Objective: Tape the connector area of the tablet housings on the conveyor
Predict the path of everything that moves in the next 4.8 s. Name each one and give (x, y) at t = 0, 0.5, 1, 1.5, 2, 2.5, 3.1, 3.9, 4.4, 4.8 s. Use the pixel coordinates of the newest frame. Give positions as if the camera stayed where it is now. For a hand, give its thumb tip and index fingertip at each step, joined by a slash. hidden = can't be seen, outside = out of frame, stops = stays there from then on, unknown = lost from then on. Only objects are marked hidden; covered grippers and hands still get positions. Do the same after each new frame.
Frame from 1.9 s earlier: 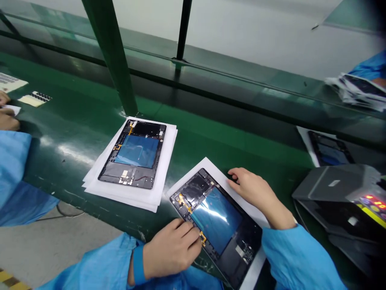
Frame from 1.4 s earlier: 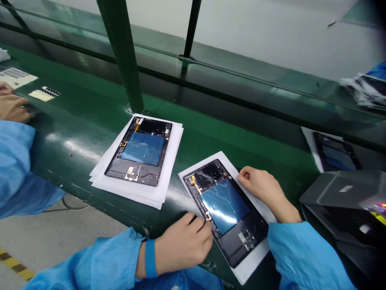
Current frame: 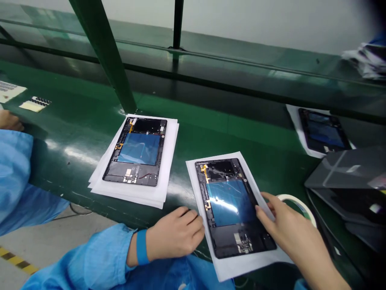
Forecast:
black tablet housing on white sheet: (234, 206) (233, 208) (230, 213) (225, 205) stops
small piece of tape: hidden hidden hidden outside outside (301, 205) (214, 160) (211, 162) (211, 162) hidden
left hand: (201, 234)/(201, 228) (215, 239)/(206, 236) (199, 224)/(196, 223) (204, 206)/(203, 209) (205, 206)/(203, 209) (211, 202)/(205, 195) (216, 186)/(213, 165) (216, 186)/(213, 166) (216, 187)/(213, 167) (214, 183)/(210, 166)
right hand: (260, 206)/(260, 198) (262, 216)/(260, 200) (259, 230)/(254, 212) outside outside (298, 210)/(297, 203) (218, 163)/(217, 158) (216, 166)/(214, 162) (215, 166)/(213, 162) (218, 168)/(214, 168)

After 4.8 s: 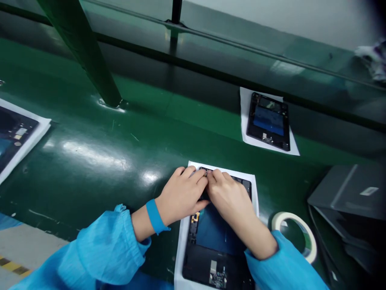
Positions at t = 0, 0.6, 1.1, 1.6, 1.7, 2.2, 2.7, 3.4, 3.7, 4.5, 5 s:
small piece of tape: hidden outside outside (343, 235) (268, 204) (258, 197) (259, 197) (256, 196) (255, 196) (259, 197) (260, 197)
left hand: (209, 201)/(206, 179) (207, 194)/(215, 177) (211, 190)/(214, 171) (211, 191)/(215, 176) (221, 196)/(222, 183) (250, 195)/(240, 195) (253, 195)/(244, 196) (253, 194)/(244, 195) (252, 194)/(242, 195) (253, 195)/(244, 196) (255, 197)/(244, 198)
right hand: (214, 182)/(210, 179) (355, 278)/(365, 264) outside (332, 233)/(333, 229) (271, 215)/(267, 206) (258, 209)/(254, 193) (260, 208)/(255, 193) (255, 207)/(252, 192) (251, 209)/(251, 191) (262, 207)/(257, 191) (262, 205)/(254, 192)

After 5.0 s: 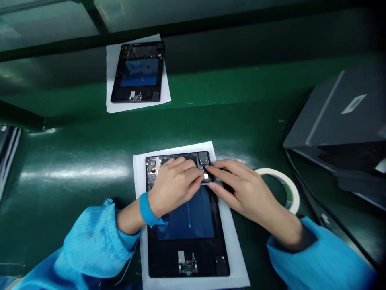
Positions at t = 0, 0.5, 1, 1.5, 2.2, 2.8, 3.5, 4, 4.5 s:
black tablet housing on white sheet: (185, 213) (185, 213) (185, 213) (185, 213) (185, 213) (183, 220) (151, 213) (82, 195) (60, 187)
black tablet housing on white sheet: (139, 72) (139, 72) (139, 72) (139, 72) (139, 72) (139, 72) (74, 96) (131, 134) (163, 218)
left hand: (203, 176)/(199, 179) (200, 173)/(199, 176) (199, 173)/(199, 175) (199, 174)/(198, 177) (198, 174)/(196, 178) (141, 211)/(143, 204) (124, 214)/(127, 216) (32, 189)/(43, 187) (163, 283)/(155, 264)
right hand: (211, 183)/(204, 170) (206, 186)/(205, 169) (209, 184)/(207, 170) (210, 171)/(208, 163) (208, 173)/(206, 171) (209, 195)/(205, 174) (89, 129)/(91, 119) (134, 156)/(146, 155) unknown

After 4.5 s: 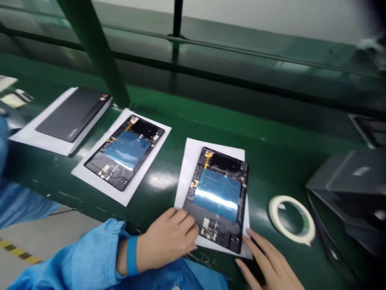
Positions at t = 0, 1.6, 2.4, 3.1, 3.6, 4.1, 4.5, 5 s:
small piece of tape: hidden (364, 257) (215, 155) (213, 155) hidden hidden hidden hidden
small piece of tape: hidden outside outside outside outside outside (266, 179) (256, 179)
left hand: (199, 250)/(195, 233) (221, 227)/(213, 217) (214, 179)/(214, 160) (214, 179)/(212, 161) (212, 172)/(215, 156) (212, 172)/(215, 156) (231, 182)/(227, 172) (254, 178)/(248, 178)

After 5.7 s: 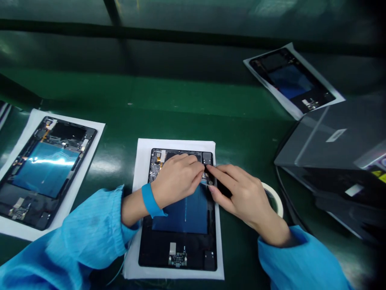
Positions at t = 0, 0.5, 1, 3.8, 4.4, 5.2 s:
black tablet housing on white sheet: (291, 80) (291, 80) (291, 80) (211, 90) (169, 192) (171, 210)
small piece of tape: (204, 174) (205, 166) (205, 165) hidden hidden hidden
right hand: (212, 184)/(207, 170) (213, 168)/(211, 162) (212, 168)/(211, 163) (221, 120)/(231, 121) (166, 252)/(165, 238) (218, 213)/(211, 191)

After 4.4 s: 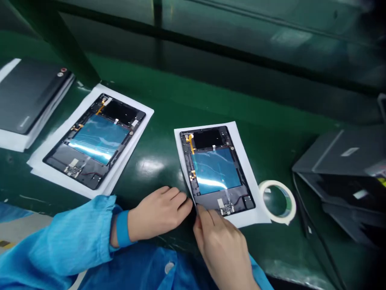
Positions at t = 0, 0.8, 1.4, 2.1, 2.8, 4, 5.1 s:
black tablet housing on white sheet: (216, 170) (212, 186) (208, 187) stops
small piece of tape: (361, 194) (361, 194) (360, 187) (233, 161) (234, 162) (233, 160) (231, 161)
left hand: (185, 207)/(190, 201) (164, 202)/(171, 205) (163, 200)/(168, 205) (229, 170)/(222, 167) (232, 163)/(225, 167) stops
right hand: (208, 218)/(203, 209) (249, 197)/(244, 178) (357, 196)/(361, 190) (242, 161)/(237, 158) (240, 164)/(237, 160) (237, 164)/(235, 160) (237, 162)/(232, 161)

